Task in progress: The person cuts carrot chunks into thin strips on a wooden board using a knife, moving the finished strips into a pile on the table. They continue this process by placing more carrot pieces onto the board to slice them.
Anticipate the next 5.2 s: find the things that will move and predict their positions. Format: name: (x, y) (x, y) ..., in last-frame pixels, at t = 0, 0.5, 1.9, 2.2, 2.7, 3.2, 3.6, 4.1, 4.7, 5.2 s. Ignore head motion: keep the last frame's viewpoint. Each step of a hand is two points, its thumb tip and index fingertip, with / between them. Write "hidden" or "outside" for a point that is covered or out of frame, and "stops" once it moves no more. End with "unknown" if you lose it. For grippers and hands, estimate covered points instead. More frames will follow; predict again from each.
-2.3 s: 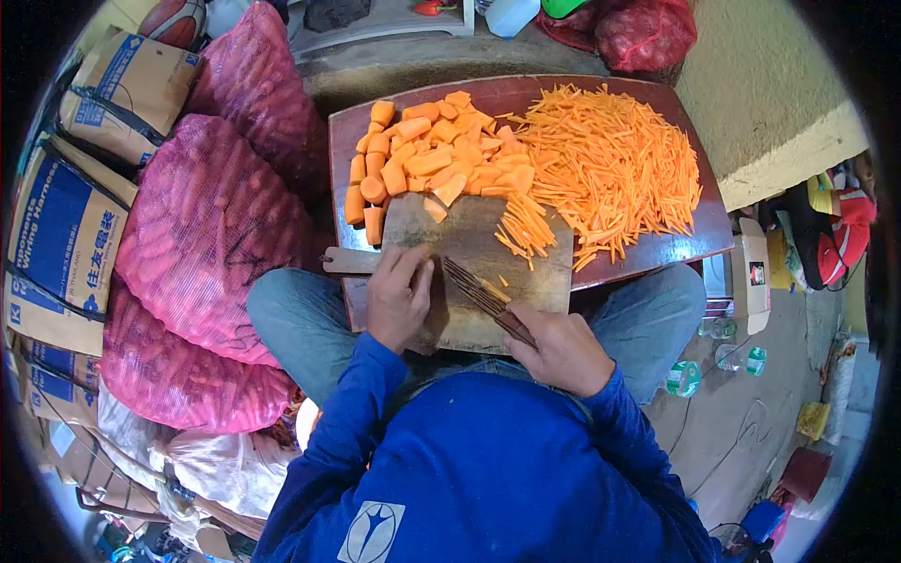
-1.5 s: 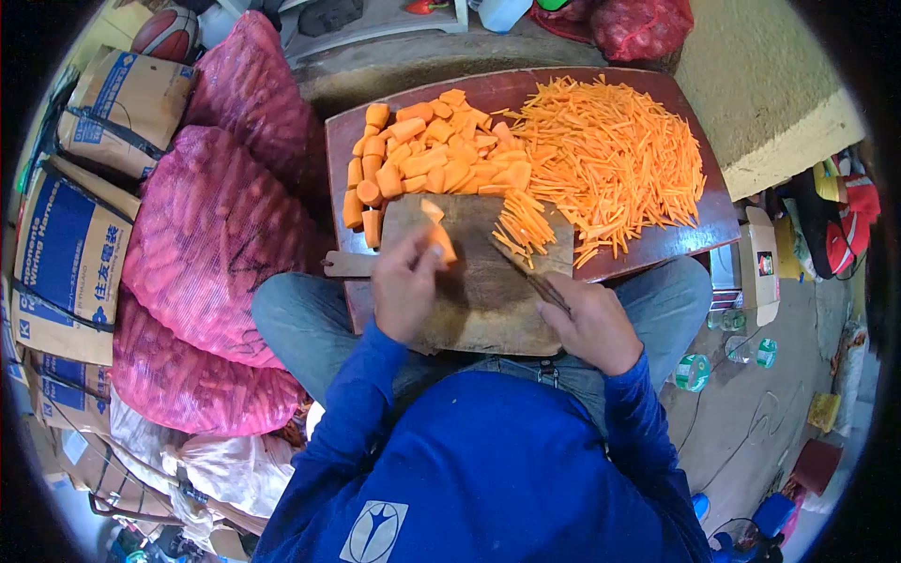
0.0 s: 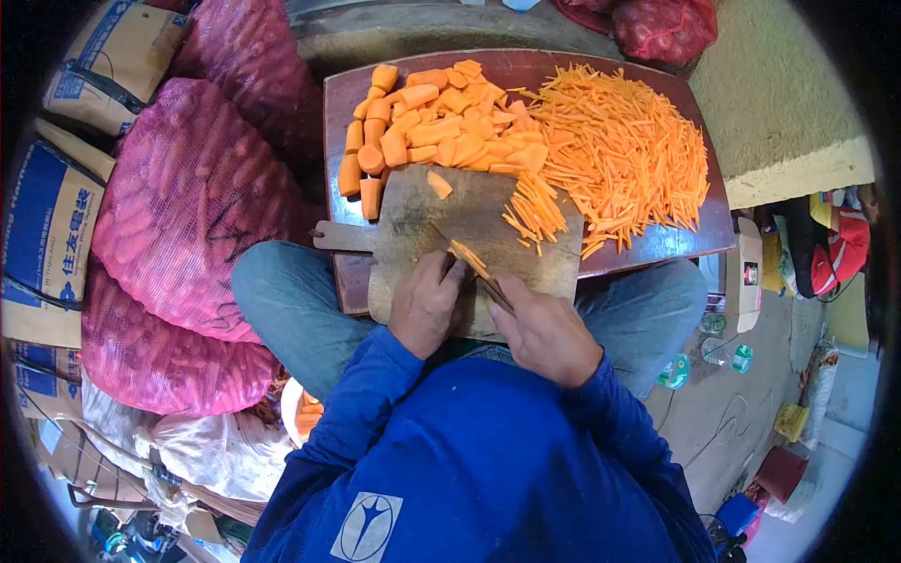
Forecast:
kitchen knife with dark patterned blade: (481, 277) (475, 281) (469, 280) (467, 280) (464, 280) (472, 277) (541, 241) (523, 212) (556, 286) (543, 283)
carrot slab: (466, 259) (465, 261) (466, 261) (466, 261) (468, 261) (514, 236) (552, 215) (521, 216) stops
left hand: (453, 289)/(466, 260) (453, 288)/(463, 259) (450, 297)/(458, 269) (450, 299)/(456, 271) (449, 293)/(451, 275) (449, 278)/(445, 275) (453, 274)/(448, 271) (455, 265)/(449, 258) (468, 156)/(468, 144) (458, 177)/(457, 147)
right hand: (499, 315)/(500, 287) (497, 325)/(500, 296) (483, 321)/(492, 297) (479, 319)/(490, 300) (482, 325)/(488, 300) (491, 320)/(492, 295) (551, 275)/(555, 252) (532, 250)/(542, 230) (568, 329)/(569, 302) (551, 325)/(553, 295)

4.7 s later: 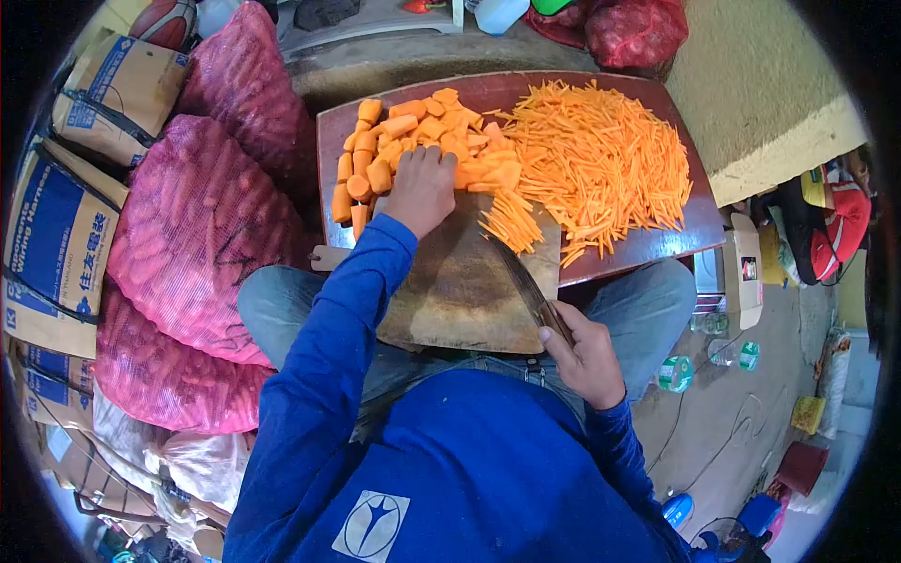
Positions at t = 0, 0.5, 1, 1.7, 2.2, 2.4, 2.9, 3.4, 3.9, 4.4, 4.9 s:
kitchen knife with dark patterned blade: (531, 291) (518, 290) (478, 289) (483, 308) (473, 297) (460, 284) (461, 292) (458, 297) (447, 285) (459, 300) (455, 290)
carrot slab: hidden (443, 198) (457, 287) (449, 277) stops
left hand: (446, 179)/(446, 168) (433, 198)/(431, 171) (451, 310)/(452, 281) (460, 308)/(457, 287) (446, 313)/(454, 283) (445, 313)/(453, 284) (445, 313)/(453, 284) (448, 310)/(456, 285) (449, 311)/(455, 287) stops
right hand: (545, 331)/(545, 306) (527, 329)/(529, 300) (492, 321)/(490, 300) (503, 355)/(508, 328) (489, 338)/(492, 314) (479, 327)/(481, 302) (481, 331)/(483, 305) (475, 334)/(480, 307) (469, 316)/(473, 297) (480, 338)/(480, 312) (479, 327)/(483, 305)

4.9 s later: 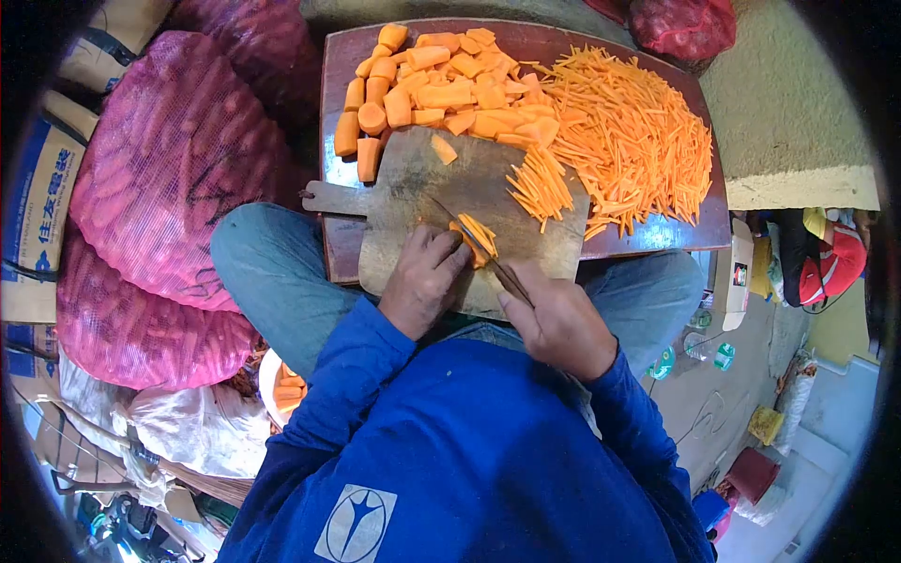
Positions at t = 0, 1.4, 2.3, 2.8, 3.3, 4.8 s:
kitchen knife with dark patterned blade: (483, 252) (481, 236) (477, 246) (478, 248) (465, 251) (519, 244)
carrot slab: (474, 238) (469, 247) (473, 243) (475, 240) (475, 237) (540, 198)
left hand: (461, 269)/(471, 248) (455, 273)/(465, 251) (453, 271)/(462, 248) (452, 270)/(459, 249) (453, 273)/(460, 248) (448, 245)/(449, 232)
right hand: (506, 298)/(513, 273) (499, 281)/(504, 262) (495, 293)/(504, 271) (494, 292)/(499, 270) (485, 295)/(491, 271) (523, 283)/(533, 256)

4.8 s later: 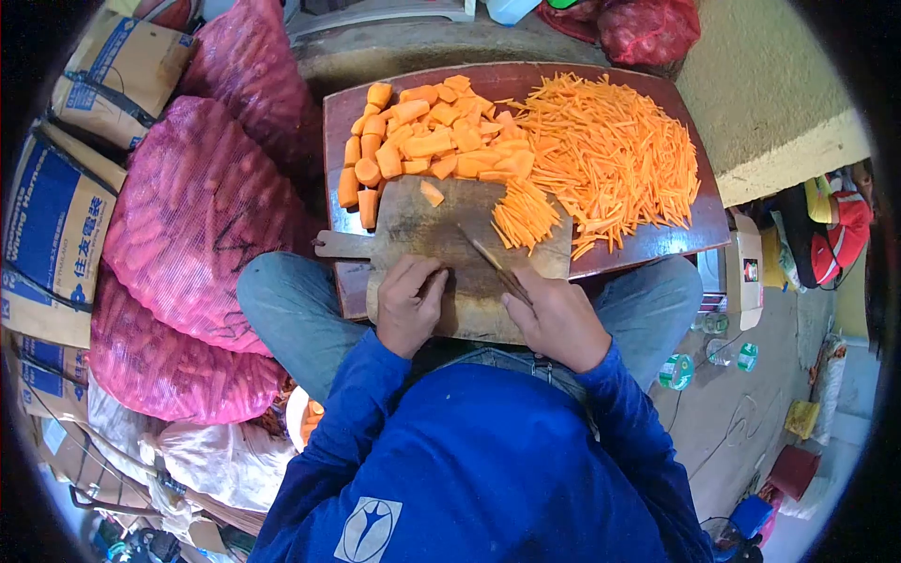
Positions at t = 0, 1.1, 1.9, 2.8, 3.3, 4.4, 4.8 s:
kitchen knife with dark patterned blade: (500, 269) (531, 272) (501, 296) (527, 295) (496, 286) (461, 276) (463, 278)
carrot slab: hidden hidden hidden (436, 223) (462, 270) (461, 262) (461, 262)
left hand: (441, 277)/(440, 266) (503, 239)/(509, 189) (503, 164)/(516, 148) (424, 217)/(419, 193) (454, 295)/(461, 264) (449, 295)/(456, 272) (451, 293)/(455, 271)
right hand: (507, 304)/(515, 278) (547, 308)/(548, 292) (511, 336)/(518, 322) (536, 337)/(540, 309) (505, 318)/(505, 282) (479, 316)/(483, 287) (483, 318)/(488, 290)

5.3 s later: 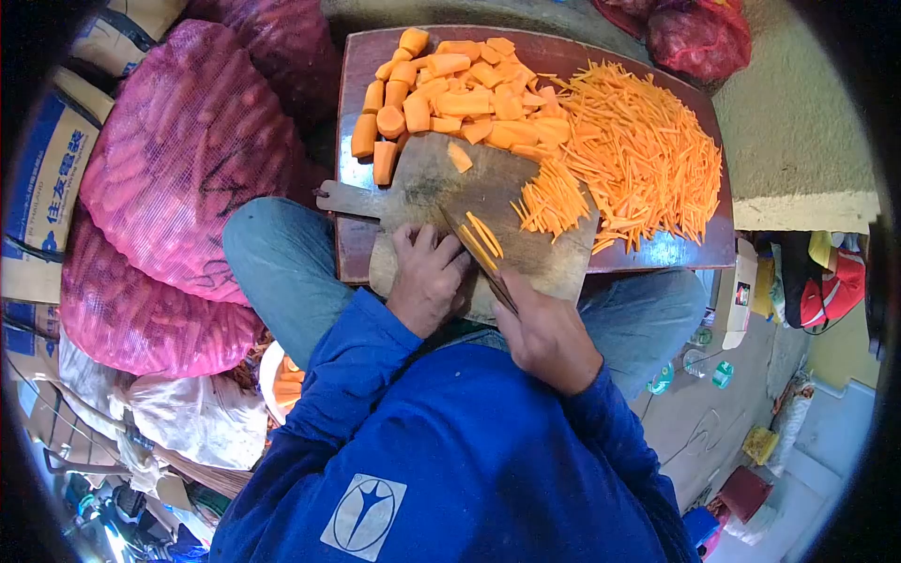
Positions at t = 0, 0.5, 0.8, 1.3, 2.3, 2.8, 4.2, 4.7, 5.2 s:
kitchen knife with dark patterned blade: (481, 263) (484, 264) (477, 266) (472, 256) (520, 246) (515, 263) (543, 265) (509, 262) (501, 272)
carrot slab: (480, 241) (481, 242) (479, 242) (477, 238) (542, 211) (542, 211) hidden hidden hidden
carrot slab: hidden hidden hidden hidden hidden hidden (486, 233) (489, 261) (490, 259)
left hand: (463, 277)/(473, 250) (461, 276)/(470, 252) (460, 275)/(466, 255) (464, 271)/(470, 253) (456, 252)/(451, 248) (512, 149)/(516, 141) (478, 225)/(480, 203) (472, 291)/(492, 267) (476, 293)/(495, 267)
right hand: (501, 311)/(504, 282) (500, 311)/(505, 280) (497, 311)/(498, 277) (487, 301)/(492, 270) (534, 283)/(539, 260) (524, 310)/(532, 278) (552, 309)/(551, 288) (520, 305)/(520, 278) (518, 321)/(522, 292)

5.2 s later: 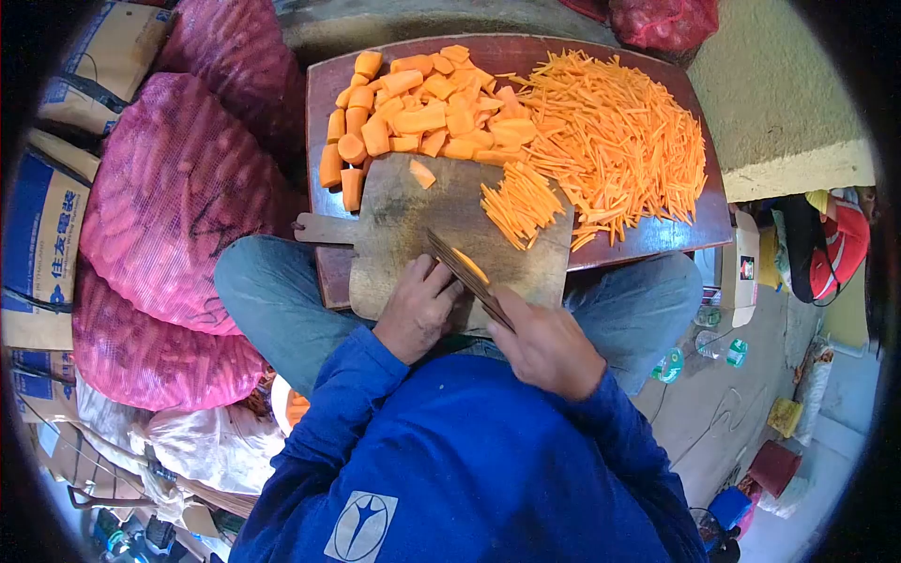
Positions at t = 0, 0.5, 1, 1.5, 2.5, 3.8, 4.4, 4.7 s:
kitchen knife with dark patterned blade: (472, 283) (461, 273) (457, 275) (469, 289) (441, 269) (454, 278) (443, 276) (444, 278)
carrot slab: (463, 270) (457, 260) (460, 260) (461, 267) (453, 260) (446, 257) stops
left hand: (453, 306)/(468, 278) (454, 302)/(464, 275) (445, 304)/(457, 275) (447, 301)/(454, 275) (446, 299)/(448, 273) (436, 285)/(438, 266) (429, 291)/(431, 269) (426, 282)/(428, 262)
right hand: (494, 330)/(496, 300) (478, 318)/(480, 280) (477, 323)/(479, 285) (487, 332)/(488, 299) (460, 314)/(460, 285) (472, 315)/(471, 287) (459, 312)/(461, 282) (461, 316)/(462, 288)

